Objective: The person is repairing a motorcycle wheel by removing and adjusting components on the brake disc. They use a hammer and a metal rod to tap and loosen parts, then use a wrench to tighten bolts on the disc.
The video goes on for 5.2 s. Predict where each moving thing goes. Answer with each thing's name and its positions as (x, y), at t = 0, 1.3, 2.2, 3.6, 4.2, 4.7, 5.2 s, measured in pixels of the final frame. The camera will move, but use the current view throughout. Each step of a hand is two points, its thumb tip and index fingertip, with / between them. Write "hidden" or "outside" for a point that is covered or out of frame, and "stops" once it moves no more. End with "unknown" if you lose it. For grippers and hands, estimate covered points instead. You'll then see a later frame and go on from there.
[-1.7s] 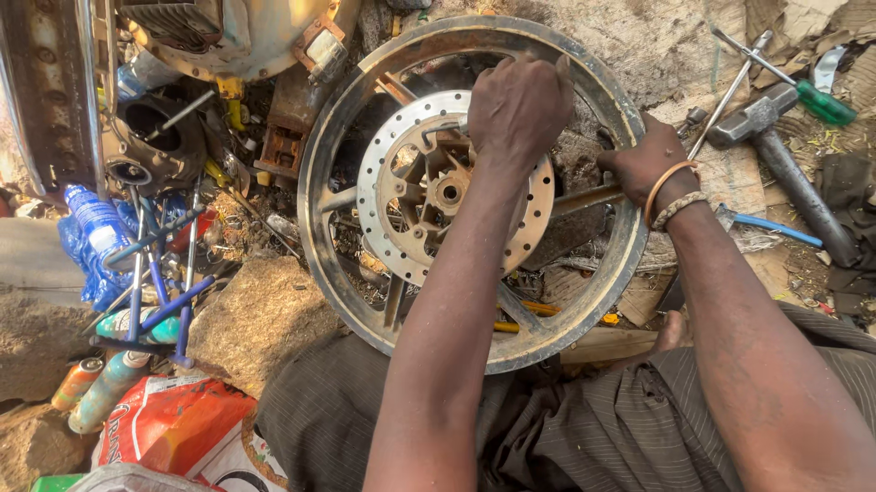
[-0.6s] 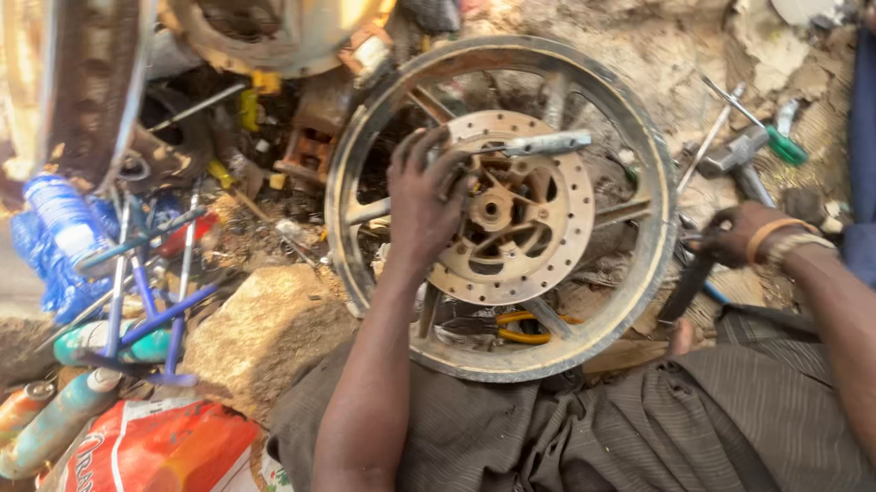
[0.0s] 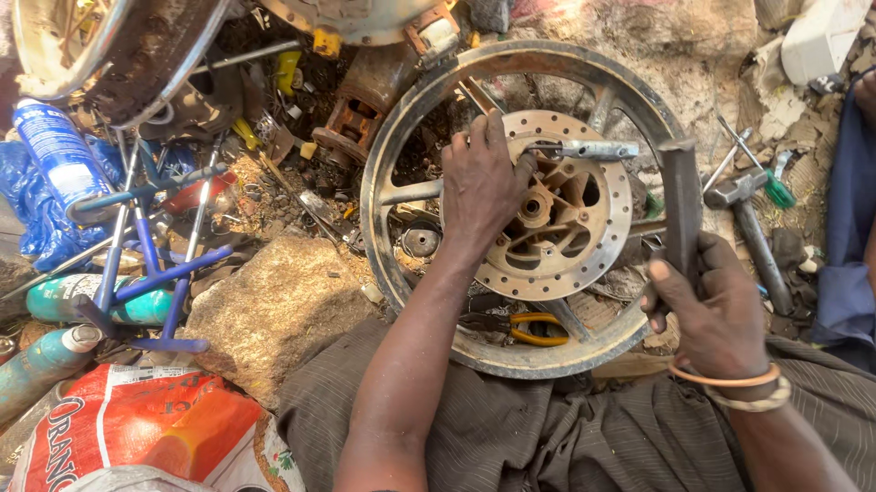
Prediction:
motorcycle wheel with brake disc: (531, 208) (532, 207) (522, 215) (517, 215) (543, 218) (514, 215) (499, 223)
L-shaped hex key: (542, 148) (544, 151) (528, 157) (529, 158) (519, 156) (525, 157) (527, 165)
silver tubular socket wrench: (600, 149) (600, 149) (600, 149) (615, 146) (608, 148) (622, 144) (601, 166)
flat dark metal bar: (680, 212) (576, 160) (772, 210) (702, 250) stops
left hand: (534, 157)/(492, 112) (536, 159)/(493, 113) (528, 170)/(491, 116) (547, 158)/(536, 141) (584, 256)/(580, 239) (631, 333)/(612, 283) (619, 345)/(592, 306)
right hand: (661, 266)/(671, 250) (575, 189)/(594, 176) (762, 235)/(792, 222) (545, 227)/(566, 180) (576, 119)/(586, 97) (606, 118)/(609, 108) (591, 121)/(593, 121)

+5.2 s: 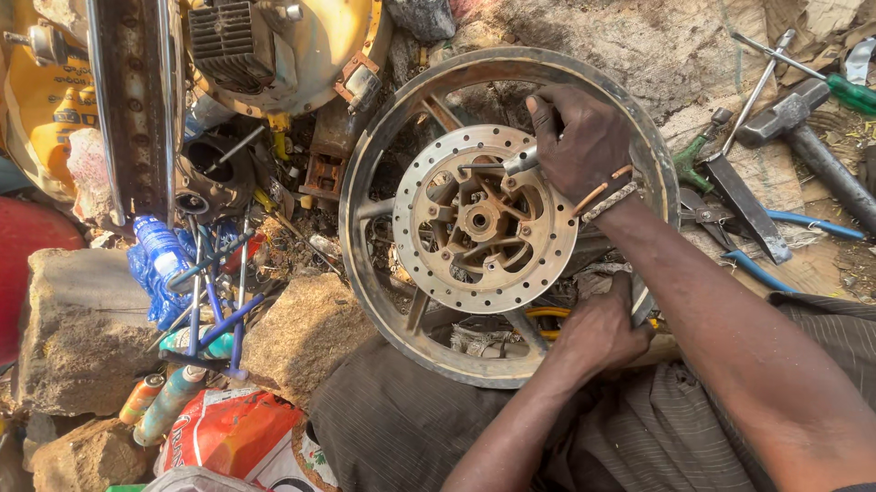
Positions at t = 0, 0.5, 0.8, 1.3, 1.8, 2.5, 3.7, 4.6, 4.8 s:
L-shaped hex key: (480, 167) (492, 162) (494, 155) (496, 150) (492, 153) (491, 149) (512, 156) (523, 245) (516, 237)
silver tubular socket wrench: (532, 157) (528, 164) (529, 158) (532, 149) (525, 150) (516, 119) (725, 108) (766, 169) (766, 169)
left hand: (650, 329)/(623, 286) (682, 308)/(639, 282) (650, 318)/(630, 293) (640, 321)/(630, 293) (642, 323)/(627, 290) (635, 325)/(624, 291) (492, 191)/(498, 165) (509, 241)/(517, 241) (492, 253)/(510, 219)
right hand: (532, 104)/(540, 101) (539, 67)/(557, 110) (538, 59)/(557, 103) (538, 61)/(556, 92) (538, 69)/(543, 29) (504, 25)/(505, 38) outside/(729, 22) (555, 254)/(516, 216) (546, 252)/(532, 232)

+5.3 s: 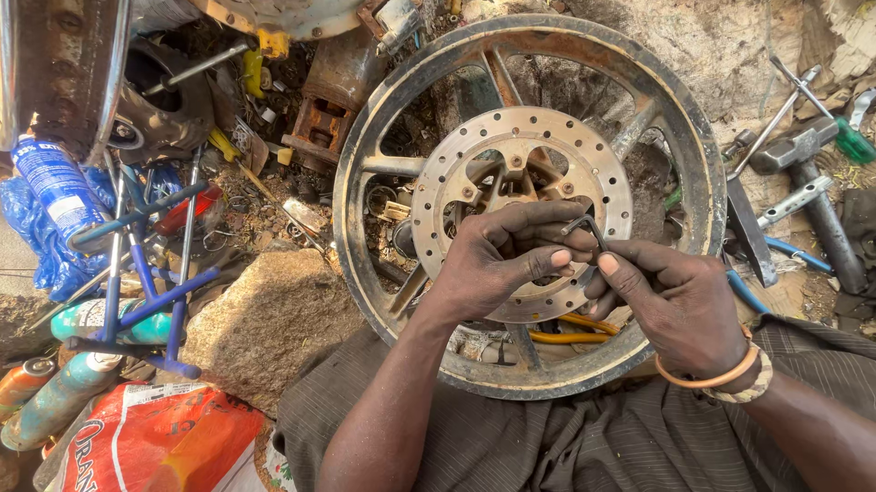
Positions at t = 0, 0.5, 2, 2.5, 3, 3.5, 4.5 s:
L-shaped hex key: (587, 225) (560, 247) hidden hidden hidden hidden hidden
steel hammer: (816, 198) (816, 198) (761, 176) (591, 155) (588, 165) (593, 145) (640, 128)
left hand: (564, 261)/(574, 208) (539, 244)/(552, 234) (434, 144)/(434, 149) (442, 143)/(436, 153) (444, 146)/(437, 150) (442, 147)/(440, 154) (432, 159)/(429, 163)
right hand: (604, 268)/(591, 252) (584, 261)/(582, 241) (748, 215)/(754, 208) (591, 194)/(611, 156) (595, 203)/(615, 156) (597, 184)/(614, 144) (648, 187)/(652, 142)

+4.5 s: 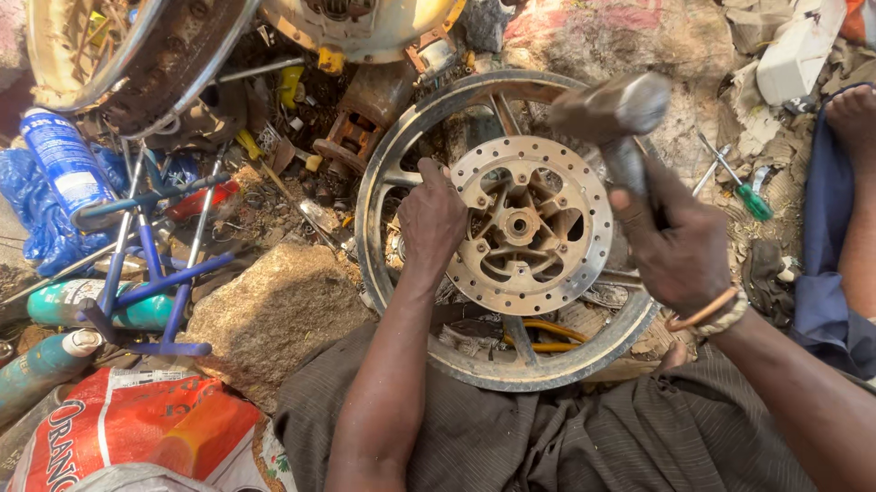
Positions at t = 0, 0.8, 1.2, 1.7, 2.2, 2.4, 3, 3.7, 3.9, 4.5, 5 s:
L-shaped hex key: hidden hidden (479, 148) (587, 208) (588, 211) (587, 211) hidden hidden hidden hidden hidden
steel hammer: (623, 157) (573, 181) (740, 159) (726, 225) stops
left hand: (443, 178)/(439, 181) (447, 174)/(441, 178) (454, 153)/(453, 139) (556, 215)/(558, 203) (559, 205)/(580, 200) (559, 205)/(576, 202) (480, 154)/(467, 149) (480, 154)/(478, 159) stops
right hand: (629, 200)/(628, 171) (574, 213)/(580, 188) (730, 182)/(744, 171) (607, 239)/(607, 189) (603, 222)/(593, 206) (601, 221)/(594, 207) (541, 162)/(546, 152) (537, 176)/(539, 165) (536, 181)/(539, 168) (539, 180)/(539, 165) (537, 180)/(542, 173)

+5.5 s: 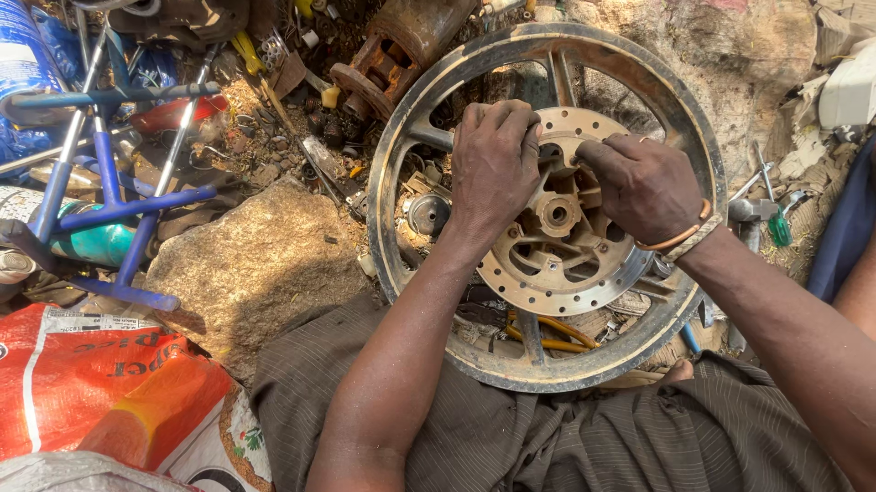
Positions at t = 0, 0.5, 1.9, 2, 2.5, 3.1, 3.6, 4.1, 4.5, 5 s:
L-shaped hex key: hidden hidden (607, 153) (608, 157) (612, 150) (592, 127) (601, 155) (603, 138) (573, 156) (575, 152)
flat dark metal bar: hidden hidden hidden hidden (779, 300) (835, 281) (760, 235) (795, 243) (594, 140) (597, 136)
left hand: (541, 129)/(532, 122) (579, 172)/(587, 130) (567, 157)/(568, 139) (570, 157)/(569, 140) (573, 161)/(573, 144) (571, 165)/(560, 152) (568, 161)/(560, 152) (571, 164)/(560, 157) (563, 164)/(567, 147) (549, 151)/(557, 145)
right hand: (599, 158)/(583, 150) (593, 165)/(595, 134) (809, 249)/(781, 239) (827, 256)/(797, 244) (772, 308)/(774, 298) (818, 334)/(786, 318) (732, 285)/(717, 256) (725, 291)/(735, 260) (593, 158)/(605, 138) (584, 161)/(598, 144)

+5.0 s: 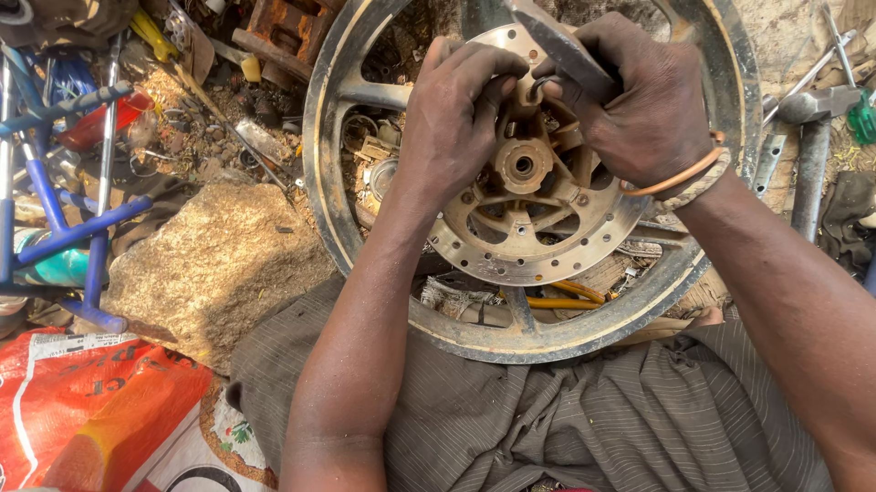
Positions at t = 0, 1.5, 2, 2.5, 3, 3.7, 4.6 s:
motorcycle wheel with brake disc: (528, 165) (528, 165) (528, 165) (528, 165) (528, 165) (510, 159) (506, 155)
L-shaped hex key: (542, 77) hidden (581, 106) (555, 63) (538, 74) hidden hidden
flat dark metal bar: (564, 51) (538, 67) outside (598, 70) (566, 61) (558, 57) (569, 36)
left hand: (509, 81)/(518, 71) (518, 127)/(527, 73) (535, 100)/(535, 76) (507, 66)/(503, 48) (528, 85)/(533, 59) (486, 23)/(477, 12) (492, 26)/(484, 15)
right hand: (552, 86)/(567, 61) (581, 114)/(572, 78) (597, 49)/(640, 13) (591, 130)/(635, 73) (556, 91)/(554, 36) (549, 86)/(563, 69) (567, 92)/(563, 65)

